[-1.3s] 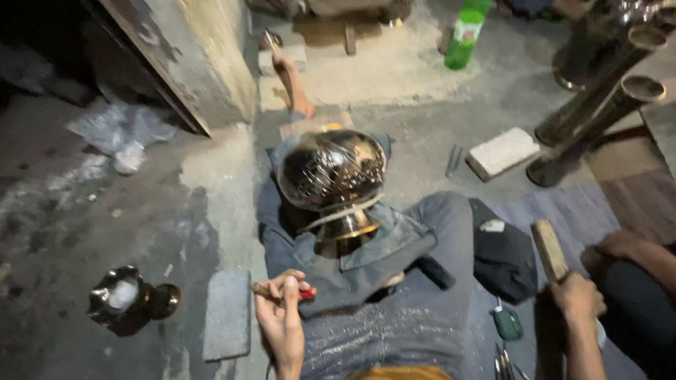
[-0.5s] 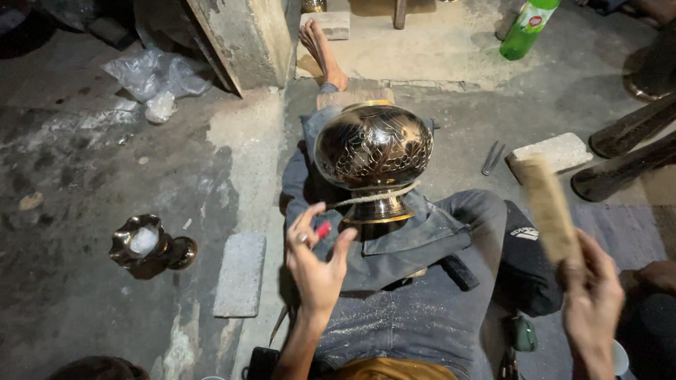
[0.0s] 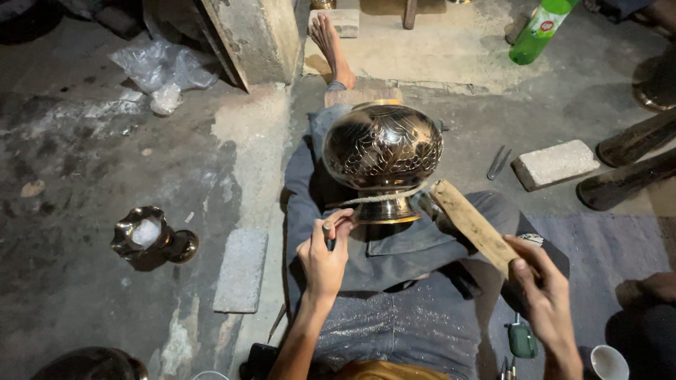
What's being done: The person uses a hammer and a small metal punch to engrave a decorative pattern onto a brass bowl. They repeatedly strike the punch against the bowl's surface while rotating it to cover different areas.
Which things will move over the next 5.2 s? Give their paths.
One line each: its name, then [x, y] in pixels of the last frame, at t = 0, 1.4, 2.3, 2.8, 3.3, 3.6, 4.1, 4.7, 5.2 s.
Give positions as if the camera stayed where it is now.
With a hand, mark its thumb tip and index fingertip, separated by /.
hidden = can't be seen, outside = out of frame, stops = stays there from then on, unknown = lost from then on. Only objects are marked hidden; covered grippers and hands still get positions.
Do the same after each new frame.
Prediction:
engraved brass bowl: [382, 156] [383, 166] [391, 173] [384, 174] stops
small metal punch: [328, 234] [321, 224] [293, 262] [301, 268] [293, 266] [288, 268] [299, 247] [279, 230] [311, 161]
light wooden block: [477, 229] [386, 219] [384, 227] [379, 225] [379, 225] [379, 225] [383, 225] [378, 229] [378, 229]
dark wooden hammer stick: [464, 281] [464, 281] [464, 281] [464, 281] [464, 281] [464, 281] [464, 281] [464, 281] [478, 243]
left hand: [348, 220]/[335, 227] [355, 218]/[332, 226] [333, 249]/[308, 265] [322, 260]/[316, 270] [314, 253]/[304, 262] [307, 245]/[299, 256] [327, 233]/[314, 237] [298, 221]/[298, 231] [333, 180]/[326, 159]
right hand: [515, 260]/[509, 241] [411, 237]/[422, 214] [429, 244]/[437, 215] [480, 221]/[539, 187] [614, 221]/[550, 156] [598, 214]/[543, 158] [426, 257]/[435, 227] [504, 232]/[504, 216] [431, 256]/[432, 237]

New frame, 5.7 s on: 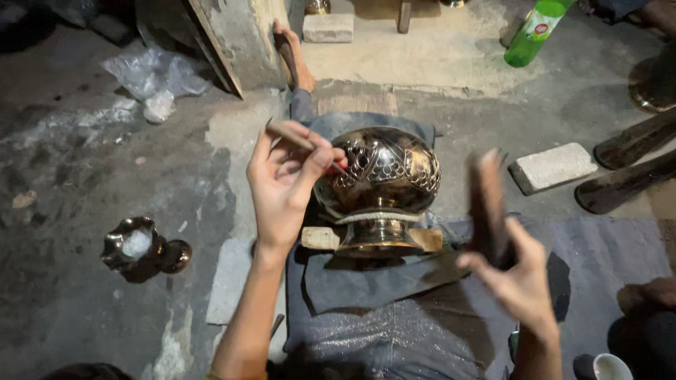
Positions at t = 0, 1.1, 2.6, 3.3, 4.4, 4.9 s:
small metal punch: [301, 142] [285, 214] [395, 121] [444, 132] [385, 140] [368, 148]
dark wooden hammer stick: [489, 211] [442, 261] [536, 198] [528, 120] [415, 101] [339, 93]
left hand: [324, 154]/[308, 142] [317, 217]/[302, 208] [407, 150]/[407, 123] [419, 153]/[446, 111] [376, 158]/[382, 134] [374, 165]/[373, 155]
right hand: [460, 258]/[482, 236] [433, 273]/[447, 243] [502, 192]/[513, 198] [548, 154]/[550, 115] [469, 109]/[452, 74] [443, 99]/[401, 57]

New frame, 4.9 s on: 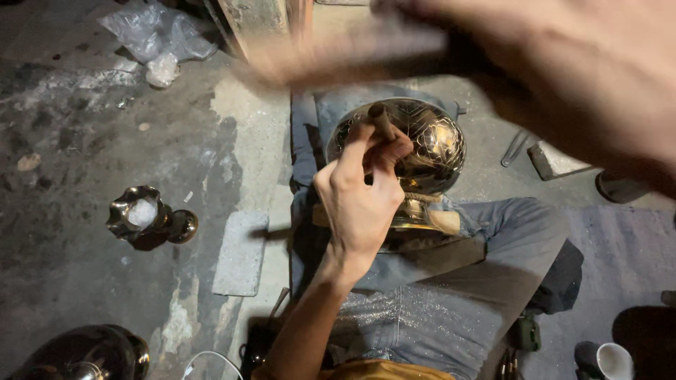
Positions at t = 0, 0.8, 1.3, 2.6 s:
small metal punch: [383, 123] [351, 150] [370, 130] [392, 107]
dark wooden hammer stick: [364, 58] [368, 204] [548, 30] [419, 5]
left hand: [389, 143]/[388, 131] [387, 161]/[373, 147] [396, 139]/[381, 136] [397, 127]/[401, 115]
right hand: [472, 71]/[429, 20] [453, 152]/[416, 121] [503, 79]/[488, 51] [474, 66]/[454, 26]

